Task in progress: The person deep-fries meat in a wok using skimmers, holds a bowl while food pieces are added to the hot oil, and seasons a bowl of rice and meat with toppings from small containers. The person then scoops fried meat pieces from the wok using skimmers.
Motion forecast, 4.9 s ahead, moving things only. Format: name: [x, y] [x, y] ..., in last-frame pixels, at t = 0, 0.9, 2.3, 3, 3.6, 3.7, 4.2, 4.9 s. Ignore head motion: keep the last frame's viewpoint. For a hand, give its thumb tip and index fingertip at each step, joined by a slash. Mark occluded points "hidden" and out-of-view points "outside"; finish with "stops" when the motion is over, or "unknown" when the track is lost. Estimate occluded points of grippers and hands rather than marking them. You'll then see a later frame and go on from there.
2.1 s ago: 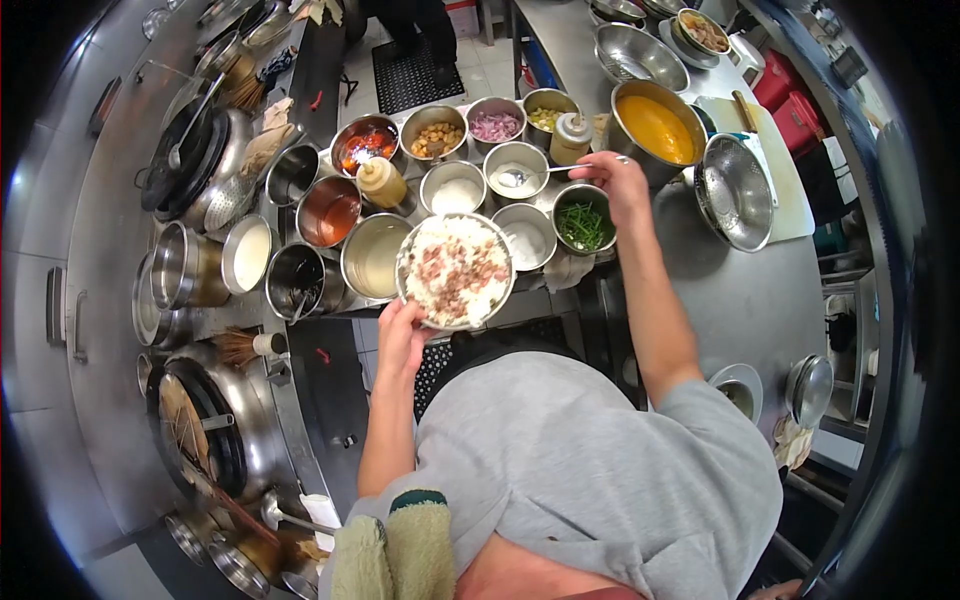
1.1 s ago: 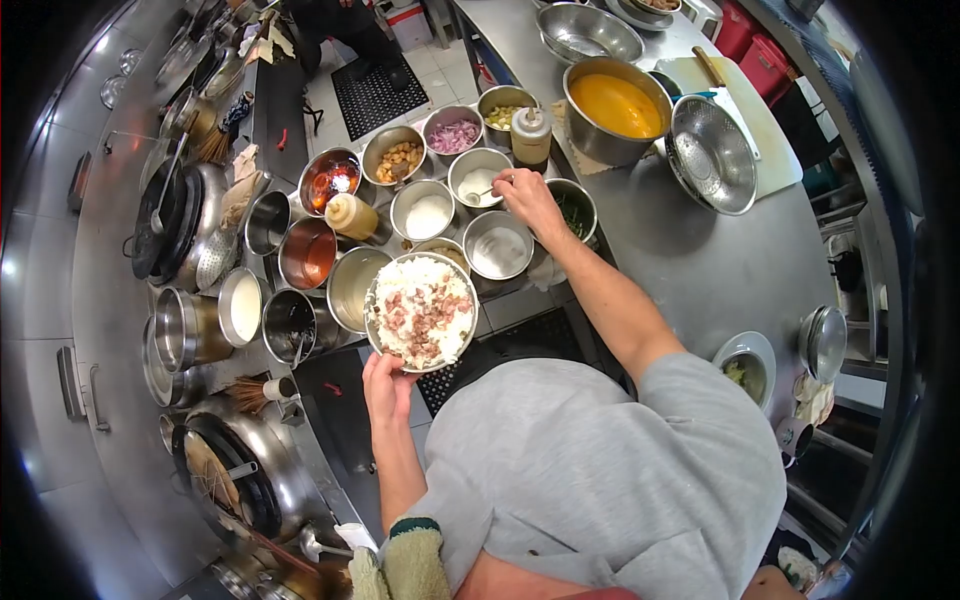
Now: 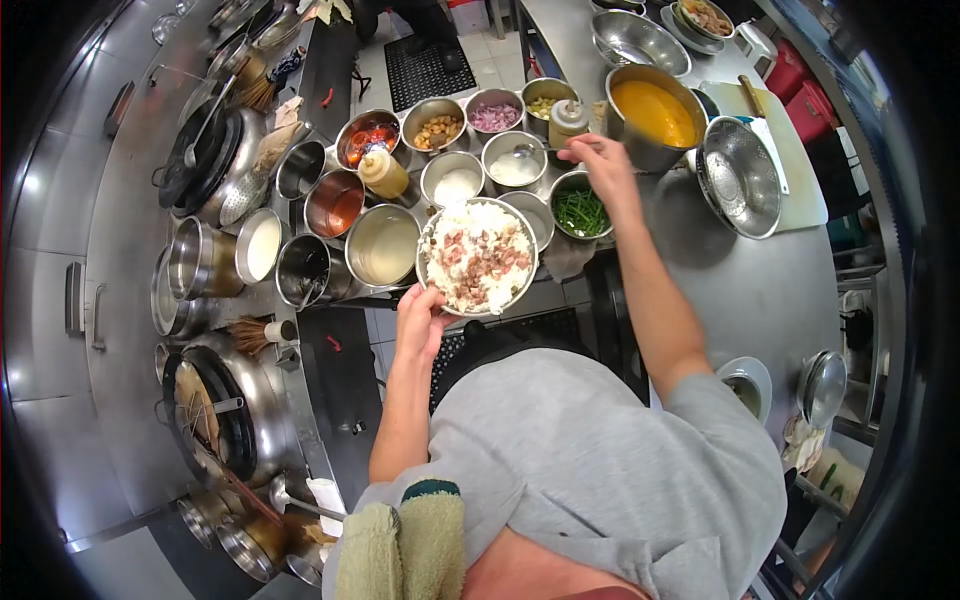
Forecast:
metal bowl of rice and meat: [477, 256] [546, 333] [711, 309] [711, 309] hidden hidden hidden hidden
mesh skimmer with metal wire handle: hidden hidden [197, 419] [197, 419] [197, 419] [197, 419] [190, 431] [169, 445]
left hand: [438, 297]/[442, 276] [501, 329]/[512, 320] [609, 416]/[626, 458] [391, 400]/[437, 422] [310, 385]/[326, 363] [324, 382]/[332, 368] [358, 497]/[356, 497] [323, 508]/[321, 508]
right hand: [572, 142]/[566, 145] [600, 426]/[620, 396] unknown

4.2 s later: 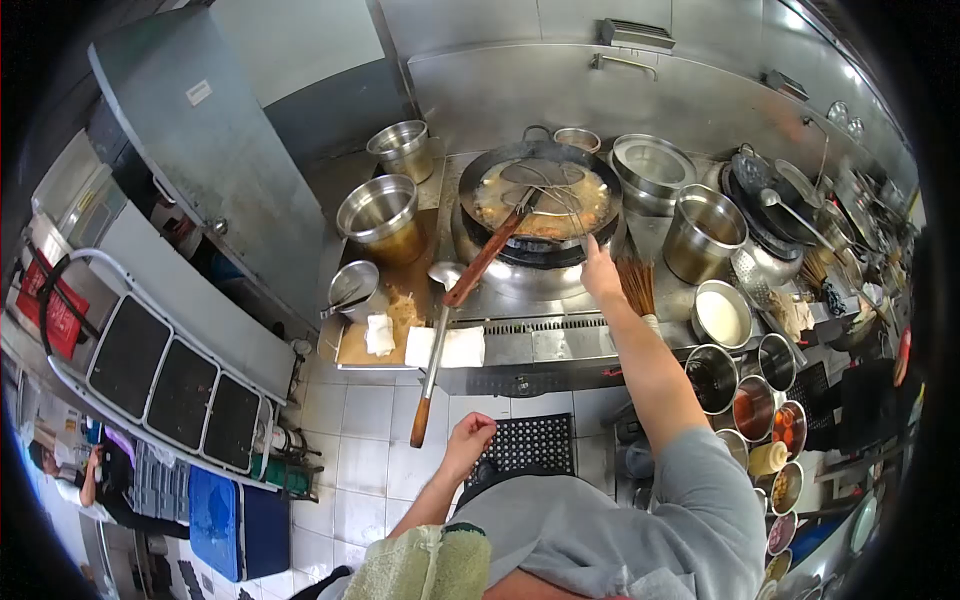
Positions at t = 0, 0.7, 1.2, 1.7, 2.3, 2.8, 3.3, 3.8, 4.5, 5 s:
mesh skimmer with metal wire handle: [561, 201] [541, 163] [545, 129] [560, 161] [563, 145] [558, 138] [583, 142] [592, 162] [586, 164] [586, 170]
mesh skimmer with wooden handle: [537, 187] [537, 187] [537, 187] [537, 187] [537, 187] [540, 197] [540, 191] [541, 190] [539, 192] [516, 177]
left hand: [494, 428]/[494, 425] [482, 384]/[480, 379] [483, 396]/[482, 392] [466, 398]/[467, 393] [483, 379]/[483, 376] [468, 297]/[471, 264] [467, 272]/[470, 244] [465, 270]/[469, 241] [448, 257]/[455, 235] [405, 212]/[413, 197]
right hand: [587, 260]/[591, 240] [627, 198]/[615, 180] [635, 164]/[621, 156] [657, 185]/[641, 172] [660, 194]/[649, 184] [662, 199]/[645, 175] [668, 227]/[663, 206] [642, 258]/[642, 243] [691, 220]/[674, 198] [656, 236]/[653, 237]

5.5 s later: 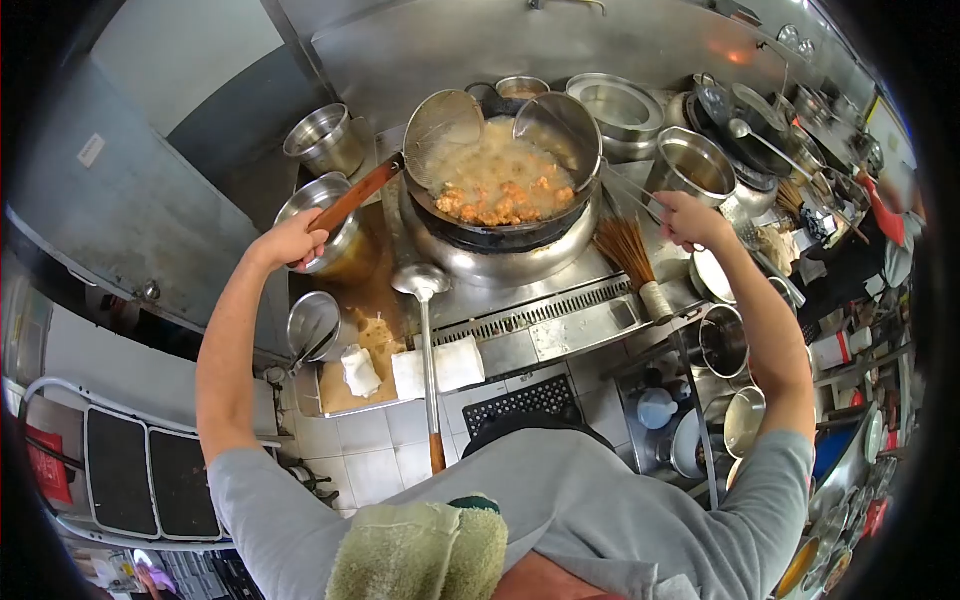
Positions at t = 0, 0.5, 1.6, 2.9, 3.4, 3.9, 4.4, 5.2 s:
mesh skimmer with metal wire handle: [558, 141] [559, 151] [565, 139] [509, 87] [538, 81] [528, 80] [474, 87] [510, 82]
mesh skimmer with wooden handle: [444, 138] [450, 157] [494, 177] [492, 150] [512, 154] [511, 156] [491, 167] [486, 164]
left hand: [328, 236]/[332, 229] [405, 272]/[399, 267] [448, 281]/[447, 281] [487, 292]/[484, 289] [535, 284]/[532, 281] [520, 293]/[518, 290] [489, 314]/[487, 309] [487, 318]/[484, 314]
right hand: [668, 218]/[655, 210] [621, 257]/[611, 238] [600, 270]/[606, 241] [608, 253]/[599, 203] [608, 229]/[609, 195] [610, 240]/[609, 206] [595, 255]/[593, 214] [647, 253]/[642, 213]

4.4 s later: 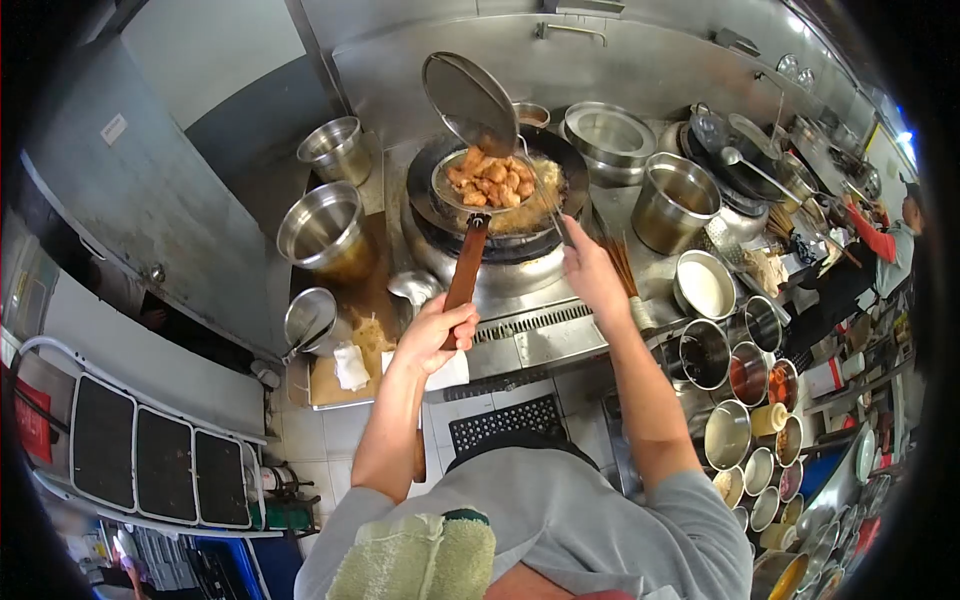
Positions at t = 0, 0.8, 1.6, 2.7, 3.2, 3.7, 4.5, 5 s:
mesh skimmer with metal wire handle: [471, 105] [502, 102] [312, 134] [333, 161] [539, 129] [532, 143] [520, 122] [510, 134]
mesh skimmer with wooden handle: [485, 180] [484, 175] [271, 199] [247, 212] [418, 139] [482, 155] [447, 168] [432, 163]
left hand: [471, 304]/[470, 301] [469, 306]/[467, 303] [280, 351]/[274, 337] [271, 347]/[268, 343] [382, 285]/[377, 281] [446, 271]/[443, 262] [425, 267]/[426, 265] [404, 276]/[406, 276]
right hand: [572, 258]/[572, 222] [620, 257]/[617, 221] [405, 250]/[403, 218] [414, 262]/[417, 239] [639, 226]/[632, 200] [618, 216]/[608, 193] [600, 225]/[599, 199] [595, 224]/[589, 204]

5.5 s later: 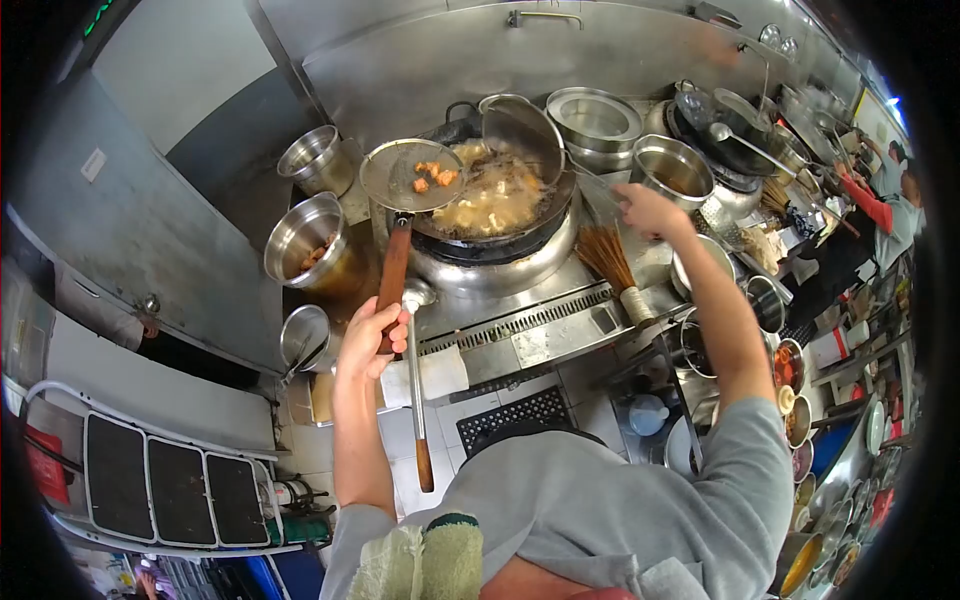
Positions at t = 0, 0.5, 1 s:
mesh skimmer with metal wire handle: [522, 141] [528, 175] [533, 120]
mesh skimmer with wooden handle: [411, 175] [401, 174] [446, 179]
left hand: [397, 303]/[398, 298] [386, 311]/[385, 310] [421, 301]/[422, 296]
right hand: [628, 209]/[613, 188] [622, 228]/[608, 216] [632, 210]/[617, 195]

